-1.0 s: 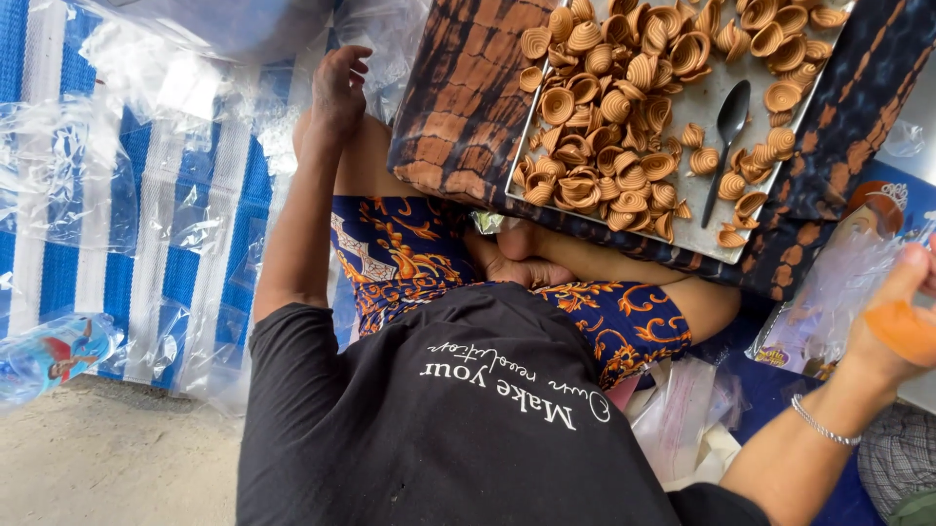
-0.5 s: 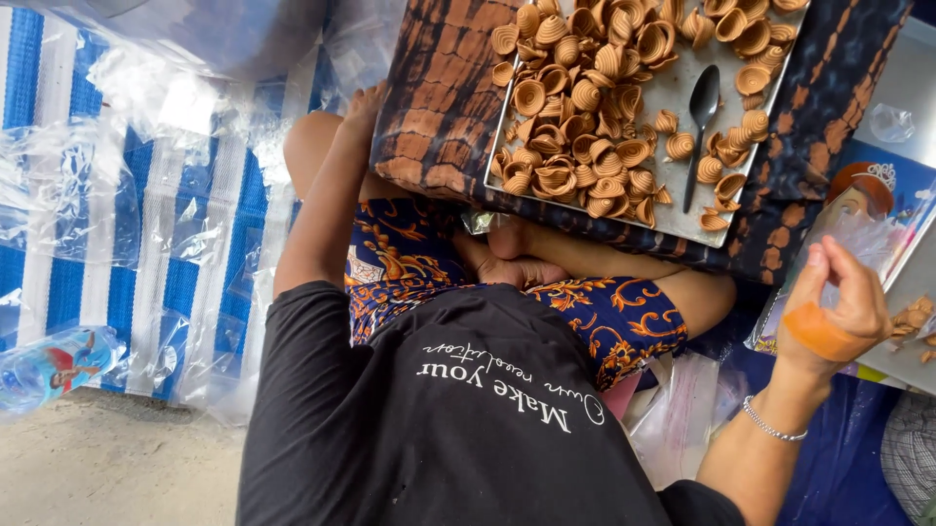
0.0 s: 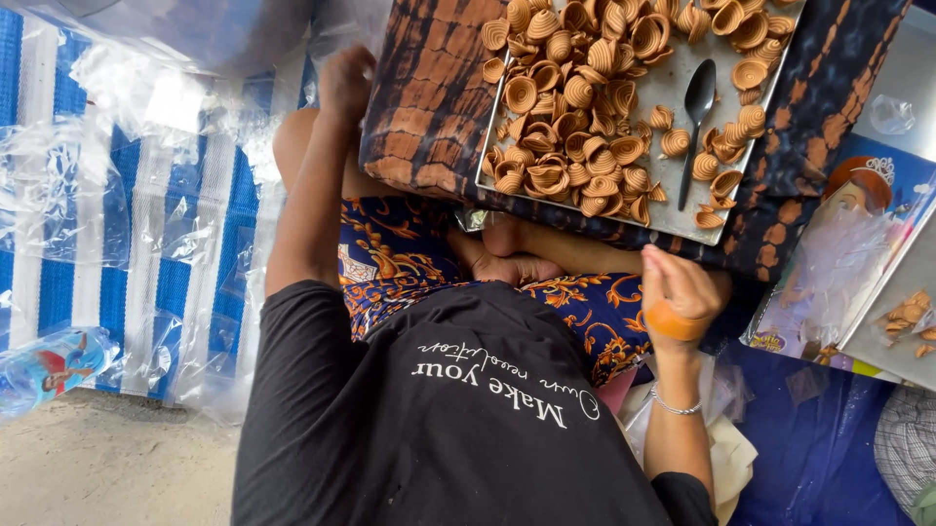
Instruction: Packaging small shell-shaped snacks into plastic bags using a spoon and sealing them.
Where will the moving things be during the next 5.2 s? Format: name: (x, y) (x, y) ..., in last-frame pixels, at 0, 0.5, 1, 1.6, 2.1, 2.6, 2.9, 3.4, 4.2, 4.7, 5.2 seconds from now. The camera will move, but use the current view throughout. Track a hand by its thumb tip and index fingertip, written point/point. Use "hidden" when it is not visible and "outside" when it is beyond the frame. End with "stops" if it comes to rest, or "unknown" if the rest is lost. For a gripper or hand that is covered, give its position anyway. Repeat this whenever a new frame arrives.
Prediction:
clear plastic bag: hidden (366, 57) (648, 163) (546, 232) (293, 104) (417, 135) (443, 151) (546, 167) (540, 168) (529, 205) (540, 182)
clear plastic bag: hidden hidden hidden (751, 150) (367, 70) hidden hidden hidden hidden hidden hidden
left hand: (386, 70)/(375, 71) (339, 22)/outside (537, 175)/(541, 110) (463, 198)/(471, 206) (291, 128)/(275, 133) (394, 161)/(370, 142) (419, 189)/(438, 113) (544, 194)/(537, 153) (541, 192)/(534, 140) (535, 215)/(563, 177) (526, 177)/(545, 74)
right hand: (653, 256)/(649, 249) (600, 236)/(598, 231) (678, 186)/(666, 172) (747, 178)/(749, 171) (365, 112)/(378, 54) (488, 118)/(482, 95) (527, 149)/(530, 140) (575, 181)/(580, 171) (598, 192)/(603, 187) (542, 246)/(524, 189) (595, 187)/(526, 151)

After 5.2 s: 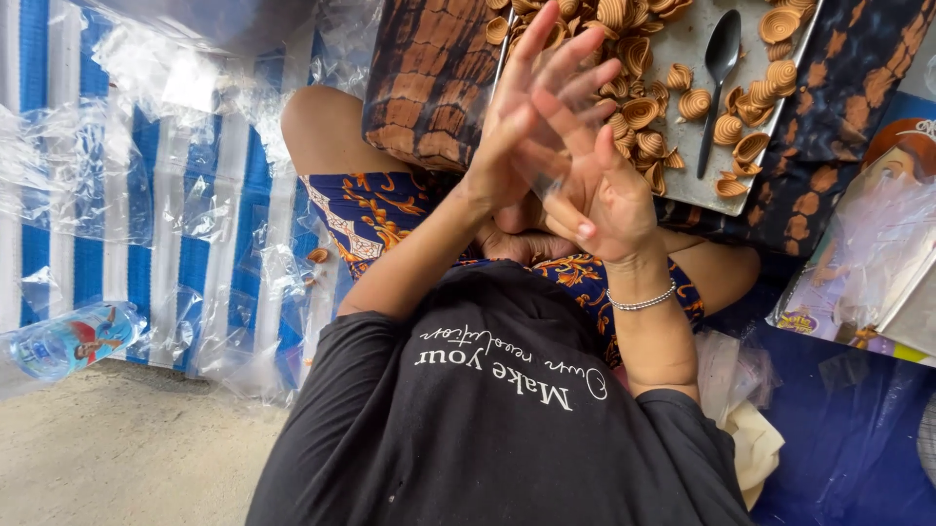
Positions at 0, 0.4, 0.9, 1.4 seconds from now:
clear plastic bag: (548, 124) (551, 95) (528, 43) (471, 21)
left hand: (530, 111)/(555, 6) (524, 50)/outside outside outside
right hand: (608, 127)/(535, 94) (636, 161)/(553, 105) (735, 115)/(739, 114) (707, 95)/(728, 88)

